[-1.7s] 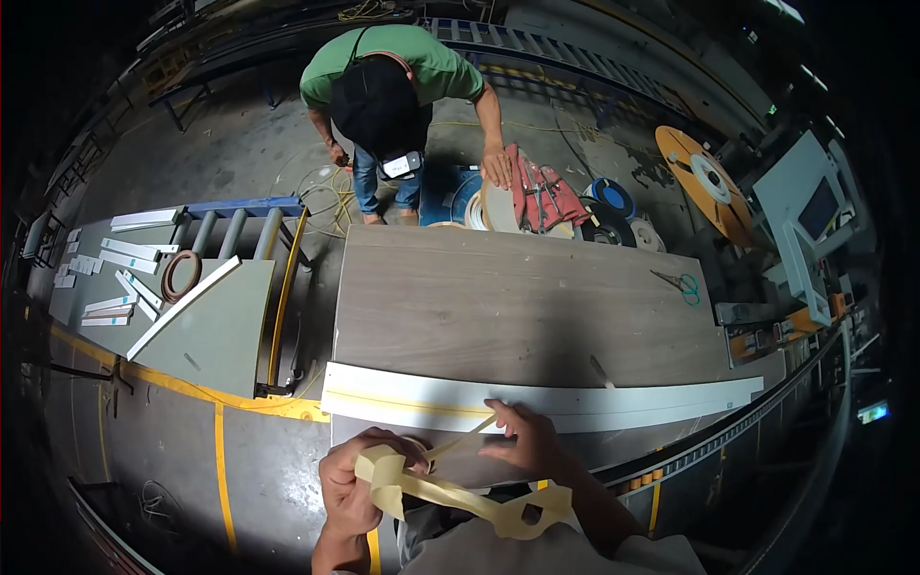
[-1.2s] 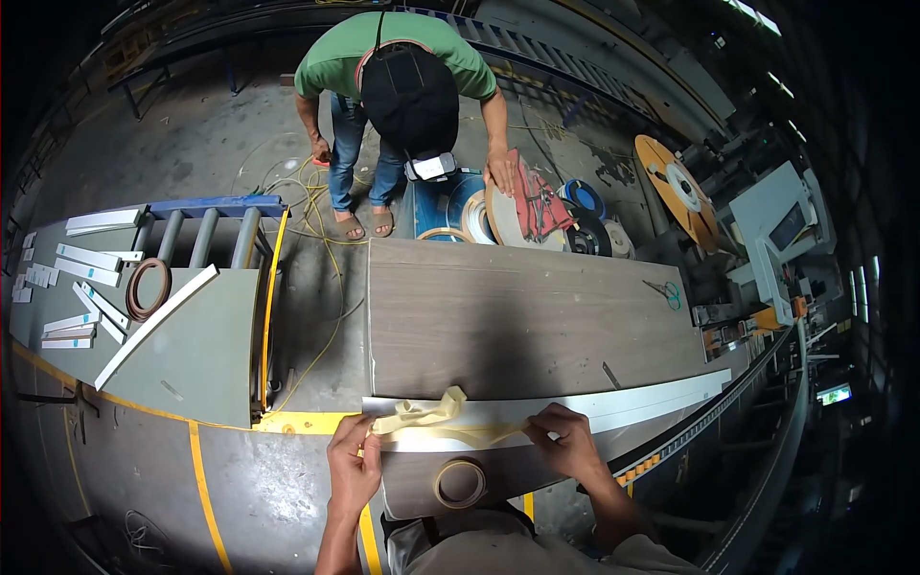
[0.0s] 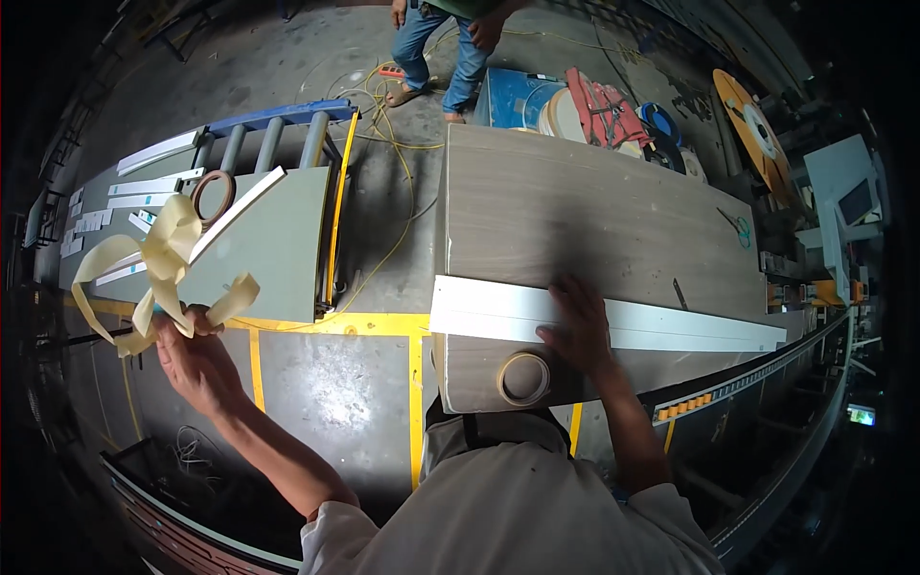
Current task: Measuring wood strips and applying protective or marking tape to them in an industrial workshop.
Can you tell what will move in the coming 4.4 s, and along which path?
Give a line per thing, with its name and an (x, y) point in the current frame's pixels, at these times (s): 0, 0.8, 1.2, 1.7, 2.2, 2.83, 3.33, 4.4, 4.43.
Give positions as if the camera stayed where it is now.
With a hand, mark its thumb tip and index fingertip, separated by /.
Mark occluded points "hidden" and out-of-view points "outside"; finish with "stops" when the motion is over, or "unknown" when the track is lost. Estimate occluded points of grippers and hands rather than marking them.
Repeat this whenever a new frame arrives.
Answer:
long white wood strip: (604, 322) (664, 335) (651, 326) (624, 320) (616, 321) (619, 318) (620, 328) (682, 324) (682, 324)
bunch of yellowish masking tape: (165, 273) (643, 365) (708, 329) (680, 274) (676, 231) (663, 326) (647, 321) (708, 331) (712, 339)
thin dark metal blade: (678, 293) (678, 293) (678, 293) (660, 287) (660, 238) stops
left hand: (166, 328)/(173, 302) (632, 403)/(636, 370) (610, 355)/(605, 294) (624, 347)/(610, 291) (603, 342)/(600, 300) (609, 335)/(596, 320) (607, 341)/(627, 311) (568, 344)/(588, 285) (569, 345)/(588, 284)
right hand: (542, 332)/(556, 287) (636, 356)/(626, 346) (698, 322)/(689, 324) (660, 292)/(673, 286) (656, 245)/(668, 242) (661, 337)/(665, 323) (647, 342)/(650, 326) (704, 324)/(699, 319) (712, 331)/(708, 324)

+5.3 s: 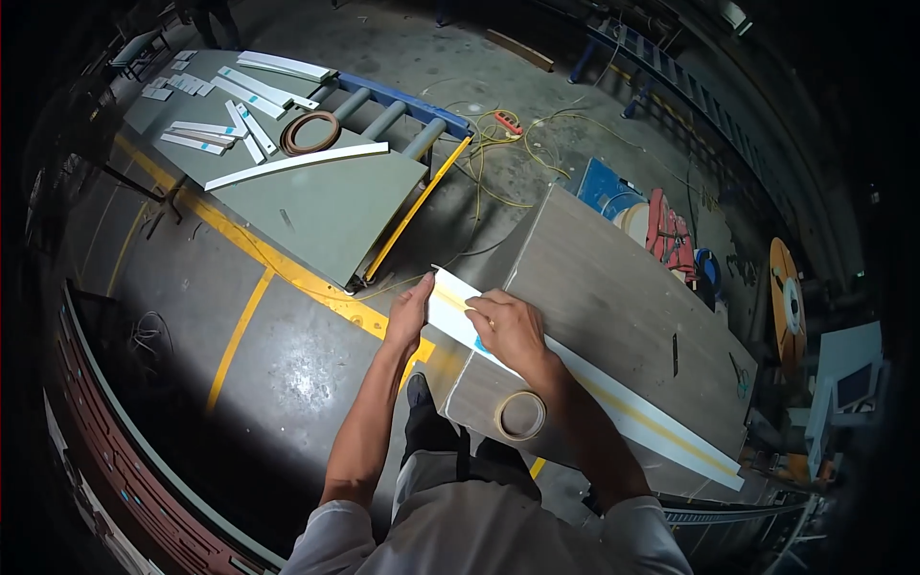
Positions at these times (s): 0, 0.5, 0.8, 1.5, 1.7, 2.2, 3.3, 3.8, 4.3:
long white wood strip: (586, 388) (587, 398) (588, 396) (599, 394) (611, 400) (579, 381) (579, 406) (571, 388) (572, 393)
bunch of yellowish masking tape: hidden hidden hidden hidden hidden (461, 324) (700, 467) (608, 412) (616, 413)
left hand: (427, 275)/(444, 287) (409, 293)/(430, 318) (404, 293)/(436, 295) (405, 292)/(442, 289) (406, 293)/(443, 291) (406, 292)/(445, 290) (381, 285)/(424, 280) (419, 308)/(415, 290) (422, 315)/(422, 297)
right hand: (472, 312)/(472, 302) (437, 314)/(434, 310) (438, 310)/(436, 307) (439, 311)/(440, 308) (441, 310)/(440, 307) (457, 321)/(457, 311) (721, 447)/(715, 453) (562, 423)/(597, 393) (562, 424)/(595, 401)

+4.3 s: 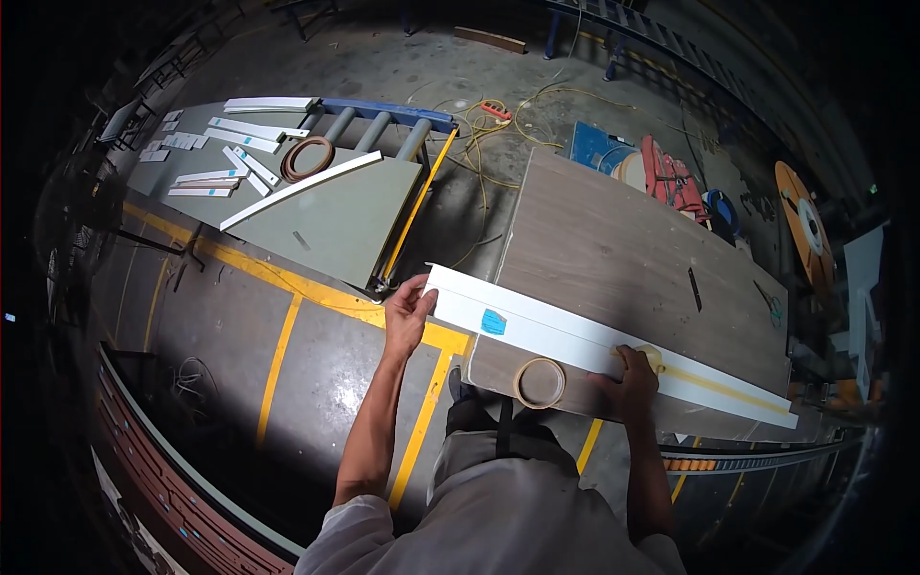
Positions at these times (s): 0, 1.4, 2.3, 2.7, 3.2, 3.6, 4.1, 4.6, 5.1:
long white wood strip: (604, 352) (633, 362) (660, 365) (657, 368) (609, 315) stops
bunch of yellowish masking tape: (644, 358) (822, 462) (831, 454) (856, 450) (742, 427) (606, 472) (523, 467) (528, 439) (416, 432)
left hand: (434, 293)/(431, 277) (578, 374)/(587, 316) (703, 410)/(722, 370) (708, 413)/(717, 371) (723, 423)/(737, 407) (577, 459)/(602, 443) (473, 459)/(494, 446) (493, 403)/(528, 392) (399, 419)/(431, 398)
right hand: (592, 379)/(621, 350) (823, 457)/(815, 461) (829, 452)/(824, 456) (852, 460)/(850, 460) (750, 442)/(755, 410) (618, 509)/(614, 476) (543, 493)/(536, 482) (521, 465)/(527, 447) (375, 454)/(374, 421)

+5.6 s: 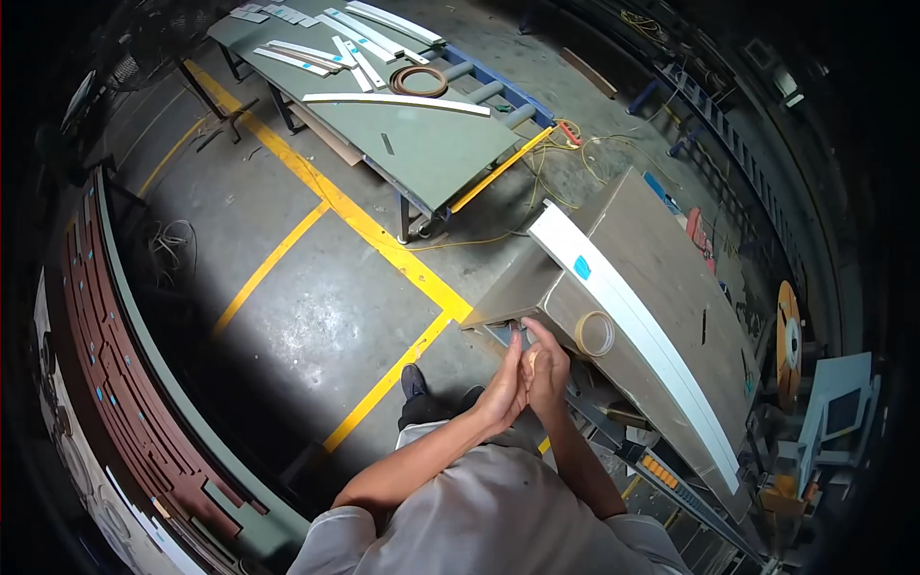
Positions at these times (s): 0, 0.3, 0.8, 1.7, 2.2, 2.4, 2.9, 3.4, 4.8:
bunch of yellowish masking tape: (529, 365) (480, 394) (419, 425) (562, 532) outside outside outside hidden hidden
left hand: (517, 336)/(550, 347) (509, 338)/(533, 362) (391, 404)/(422, 413) (569, 526)/(551, 524) (605, 558)/(601, 552) (606, 546)/(603, 538) (567, 545)/(565, 535) (546, 543)/(553, 526) (519, 510)/(512, 505)
right hand: (538, 351)/(524, 333) (468, 427)/(521, 341) (527, 416)/(531, 387) (562, 536)/(565, 531) outside outside outside outside (538, 562)/(537, 561)

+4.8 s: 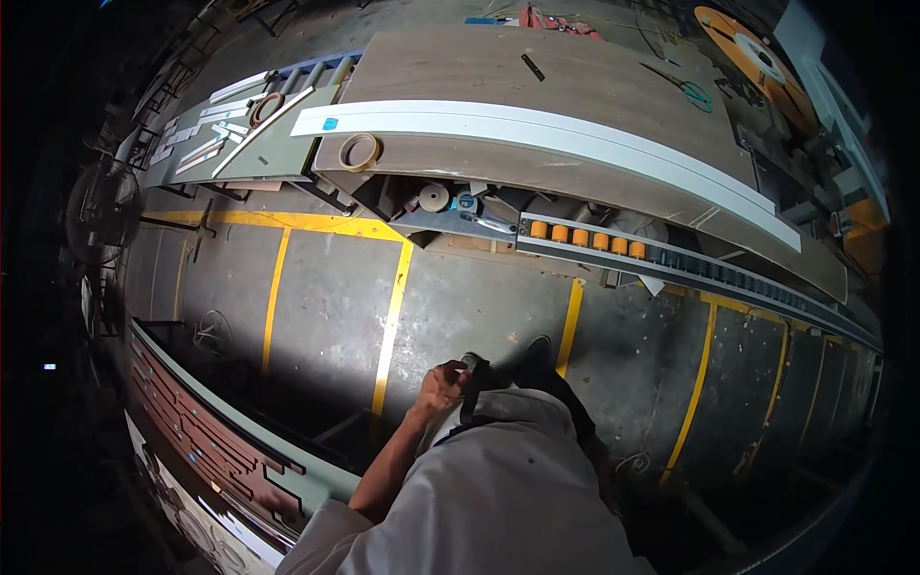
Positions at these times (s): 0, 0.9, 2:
left hand: (470, 372)/(468, 370) (422, 335)/(425, 331) (395, 311)/(399, 304)
right hand: (576, 445)/(581, 445) (517, 440)/(525, 439) (613, 456)/(612, 442)

